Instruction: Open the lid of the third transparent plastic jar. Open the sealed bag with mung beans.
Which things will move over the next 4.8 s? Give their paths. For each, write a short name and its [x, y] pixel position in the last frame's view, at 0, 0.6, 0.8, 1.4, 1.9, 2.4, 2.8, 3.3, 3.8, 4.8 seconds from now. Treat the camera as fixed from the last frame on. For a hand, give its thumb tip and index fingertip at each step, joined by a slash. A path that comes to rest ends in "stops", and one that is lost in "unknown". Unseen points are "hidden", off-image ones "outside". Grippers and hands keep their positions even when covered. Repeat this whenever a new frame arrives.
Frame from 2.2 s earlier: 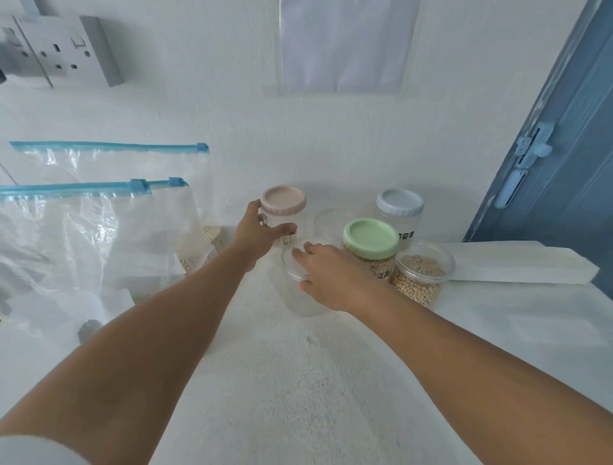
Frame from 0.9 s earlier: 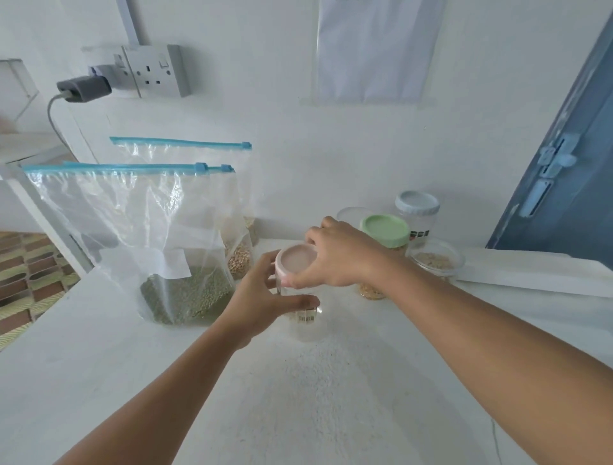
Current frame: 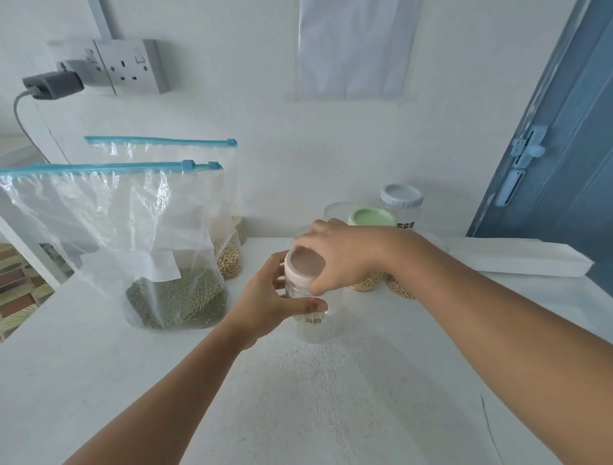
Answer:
clear plastic jar with label: [315, 313] [314, 313] [312, 313] [314, 313] [319, 298] [324, 300] [319, 304] stops
pink jar lid: [307, 264] [309, 263] [309, 264] [314, 263] [393, 263] [381, 327] stops
zip bag of mung beans: [139, 249] [139, 249] [139, 249] [139, 249] [139, 249] [139, 249] [139, 249] [139, 249] [139, 249] [172, 261]
left hand: [326, 308]/[305, 256] [324, 308]/[305, 255] [325, 308]/[305, 255] [324, 313]/[311, 257] [326, 317]/[309, 260] [338, 319]/[313, 263] [311, 315]/[280, 271] [163, 277]/[138, 256] [63, 218]/[63, 211] [109, 199]/[101, 184]
right hand: [301, 288]/[297, 244] [287, 285]/[299, 241] [309, 295]/[287, 247] [329, 295]/[283, 254] [387, 280]/[397, 246] [383, 352]/[402, 319] [390, 275]/[387, 259] [226, 265]/[219, 236] [156, 225]/[146, 216] [247, 194]/[256, 187]

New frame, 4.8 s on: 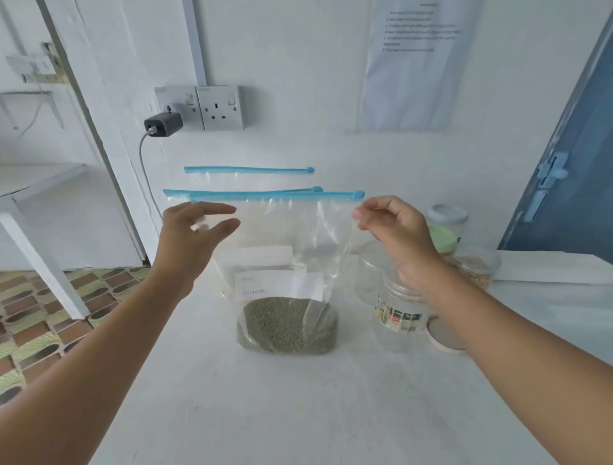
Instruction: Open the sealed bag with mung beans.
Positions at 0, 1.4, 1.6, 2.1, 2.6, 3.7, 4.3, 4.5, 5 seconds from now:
zip bag of mung beans: [280, 273] [288, 278] [288, 279] [285, 278] [290, 287] [288, 296] [301, 307] [301, 310] [305, 310]
left hand: [238, 220]/[233, 207] [220, 196]/[216, 192] [206, 198]/[204, 192] [212, 198]/[208, 184] [269, 216]/[283, 235] [226, 191]/[219, 206] [284, 241]/[290, 257] [289, 265]/[306, 265] [250, 310]/[253, 311]
right hand: [357, 213]/[364, 207] [367, 219]/[367, 214] [365, 219]/[366, 215] [296, 204]/[297, 197] [297, 228]/[306, 225] [321, 183]/[327, 189] [284, 203]/[268, 203] [271, 217]/[255, 226] [325, 225]/[299, 234]

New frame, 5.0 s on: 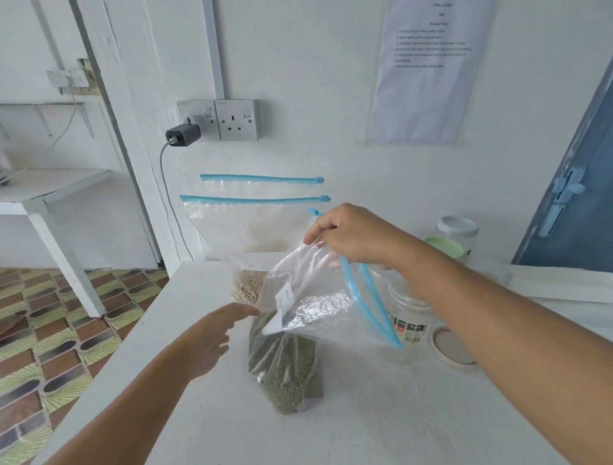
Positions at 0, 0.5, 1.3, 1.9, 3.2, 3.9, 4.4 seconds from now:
zip bag of mung beans: [308, 316] [318, 315] [271, 296] [275, 306] stops
left hand: [256, 314]/[259, 316] [285, 325]/[288, 323] [198, 279]/[197, 272] [190, 282]/[177, 264] [184, 267]/[183, 267] [186, 261]/[187, 256] [185, 262]/[184, 257]
right hand: [330, 234]/[304, 242] [343, 232]/[321, 237] [334, 246]/[314, 228] [332, 247]/[320, 235] [337, 245]/[326, 234] [340, 251]/[328, 237] [343, 254]/[330, 239]

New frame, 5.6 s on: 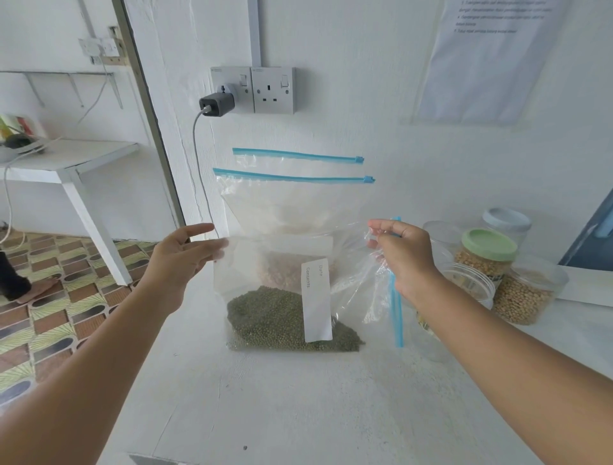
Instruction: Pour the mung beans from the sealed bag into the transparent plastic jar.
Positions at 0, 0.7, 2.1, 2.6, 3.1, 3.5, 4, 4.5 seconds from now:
zip bag of mung beans: [308, 292] [308, 293] [286, 300] [283, 290] [280, 254] [298, 204] [353, 170] [382, 172]
left hand: [225, 242]/[215, 227] [224, 261]/[222, 251] [224, 294]/[230, 279] [208, 284]/[212, 269] [197, 233]/[194, 220] [209, 175]/[205, 165] [270, 125]/[263, 115] [316, 115]/[307, 105]
right hand: [383, 239]/[369, 225] [383, 240]/[371, 225] [348, 271]/[339, 259] [352, 258]/[346, 246] [363, 221]/[357, 208] [396, 172]/[389, 155] [459, 141]/[454, 122] [480, 157]/[477, 139]

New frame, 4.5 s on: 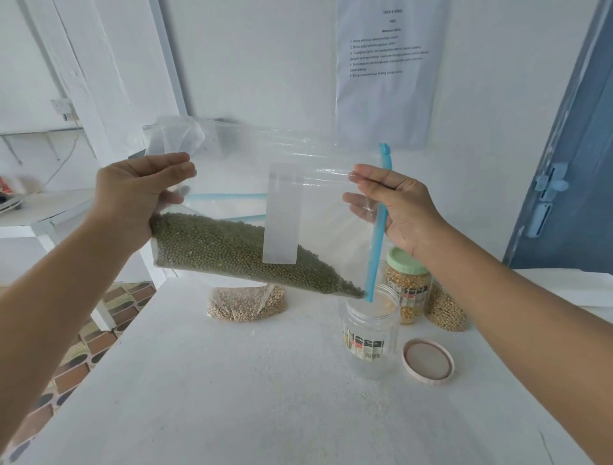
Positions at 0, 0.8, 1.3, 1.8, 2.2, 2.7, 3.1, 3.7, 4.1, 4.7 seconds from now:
left hand: [195, 173]/[189, 165] [201, 164]/[195, 155] [208, 163]/[204, 154] [207, 160]/[204, 150] [207, 156]/[202, 147] [203, 158]/[198, 148] [207, 157]/[202, 148] [202, 171]/[205, 148] [204, 174]/[206, 151] [207, 169]/[208, 148]

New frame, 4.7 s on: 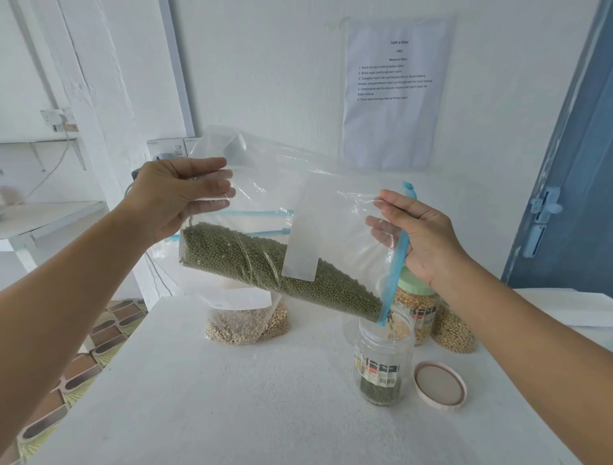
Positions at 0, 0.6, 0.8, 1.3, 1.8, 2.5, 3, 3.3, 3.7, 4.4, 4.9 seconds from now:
zip bag of mung beans: [292, 230] [288, 222] [286, 221] [283, 222] [286, 224] stops
left hand: [223, 186]/[223, 165] [217, 174]/[218, 155] [216, 172]/[217, 155] [213, 172]/[216, 155] [216, 173]/[219, 158] [217, 172]/[219, 156] [216, 169]/[220, 154] [218, 170]/[221, 155] stops

